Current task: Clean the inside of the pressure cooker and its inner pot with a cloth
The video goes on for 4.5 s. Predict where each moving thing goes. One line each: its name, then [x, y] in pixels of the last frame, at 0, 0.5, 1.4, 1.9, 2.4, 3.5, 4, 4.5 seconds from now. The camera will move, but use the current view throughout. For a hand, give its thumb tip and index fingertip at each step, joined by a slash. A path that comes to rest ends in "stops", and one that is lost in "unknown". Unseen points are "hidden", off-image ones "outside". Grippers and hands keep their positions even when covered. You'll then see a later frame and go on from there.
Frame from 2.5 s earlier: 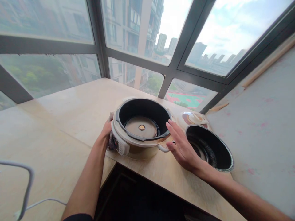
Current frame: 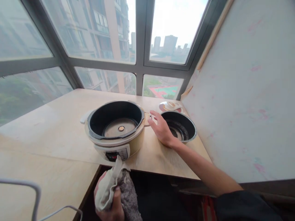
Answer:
gray and beige cloth: [118, 189] [185, 163] [221, 165] [228, 137] [172, 135] [200, 134] [182, 152] [171, 142]
dark-lined inner pot: [178, 128] [178, 128] [178, 128] [176, 133] [175, 135] [176, 134] [175, 133] [178, 134]
left hand: [118, 182]/[109, 178] [183, 160]/[175, 147] [171, 134]/[161, 129] [164, 136]/[157, 122] [153, 127]/[159, 125] [160, 134]/[161, 126] [160, 133]/[158, 127] [158, 130]/[158, 127]
right hand: [149, 119]/[148, 112] [185, 192]/[187, 150] [225, 155]/[228, 152] [225, 128]/[229, 124] [168, 130]/[161, 122] [193, 125]/[191, 123] [180, 146]/[179, 144] [163, 131]/[162, 129]

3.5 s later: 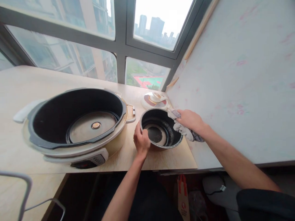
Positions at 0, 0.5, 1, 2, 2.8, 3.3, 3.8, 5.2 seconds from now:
gray and beige cloth: [183, 128] [166, 148] [156, 138] [163, 129] [159, 134] [157, 137] [164, 140] [162, 141]
left hand: [145, 130]/[146, 121] [145, 129]/[143, 122] [142, 126]/[142, 122] [146, 131]/[140, 121] [144, 132]/[139, 122] [145, 132]/[140, 124] [144, 132]/[139, 124] [144, 132]/[137, 124]
right hand: [178, 119]/[176, 117] [166, 143]/[164, 140] [148, 126]/[146, 125] [158, 127]/[157, 129] unknown

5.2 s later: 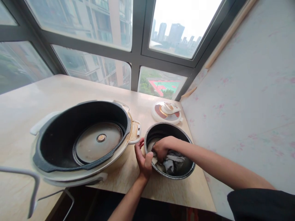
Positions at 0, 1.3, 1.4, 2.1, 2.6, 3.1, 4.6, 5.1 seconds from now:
gray and beige cloth: [171, 161] [204, 155] [208, 162] [200, 177] [212, 196] [192, 171] stops
dark-lined inner pot: [170, 150] [168, 146] [168, 147] [165, 144] [167, 146] [171, 147] [98, 97] [92, 107]
left hand: [149, 152]/[143, 140] [149, 150]/[145, 140] [149, 149]/[145, 140] [150, 149]/[145, 140] [143, 145]/[149, 134] [148, 145]/[146, 133] unknown
right hand: [163, 164]/[161, 159] [193, 140]/[192, 139] [196, 144]/[194, 143] [192, 159]/[195, 148] [204, 147]/[199, 145] [202, 145]/[188, 138] [181, 70]/[155, 59] [117, 84]/[100, 80]

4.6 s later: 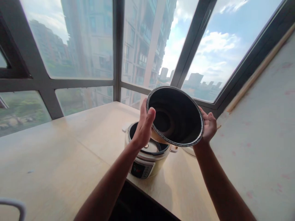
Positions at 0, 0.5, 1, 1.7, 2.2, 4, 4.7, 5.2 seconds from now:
dark-lined inner pot: [174, 117] [156, 122] [152, 125] [151, 132] [150, 136] [145, 136] stops
round pressure cooker lid: [190, 150] [190, 150] [190, 150] [190, 150] [190, 150] [190, 150] [192, 128] [192, 129]
right hand: [210, 113]/[198, 108] [181, 114]/[172, 111] [174, 118]/[169, 116] [166, 127]/[164, 122] [168, 137]/[162, 133] unknown

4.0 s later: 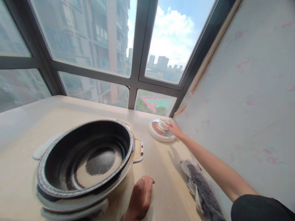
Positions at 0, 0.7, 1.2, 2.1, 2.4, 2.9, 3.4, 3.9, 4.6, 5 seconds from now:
round pressure cooker lid: [163, 130] [161, 128] [161, 129] [130, 124] [85, 143] [27, 172] [17, 182] [23, 184] [25, 187] [35, 183]

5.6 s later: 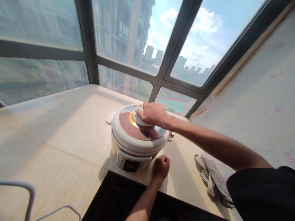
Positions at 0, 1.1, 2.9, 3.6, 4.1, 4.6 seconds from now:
left hand: [166, 157]/[167, 164] [135, 169]/[141, 168] [107, 127]/[104, 118] [110, 129]/[104, 124] [166, 166]/[164, 158] [175, 163]/[179, 165]
right hand: [136, 111]/[144, 109] [136, 113]/[143, 110] [137, 116]/[141, 111] [178, 134]/[179, 121] [195, 156]/[192, 153] [192, 158]/[188, 155]

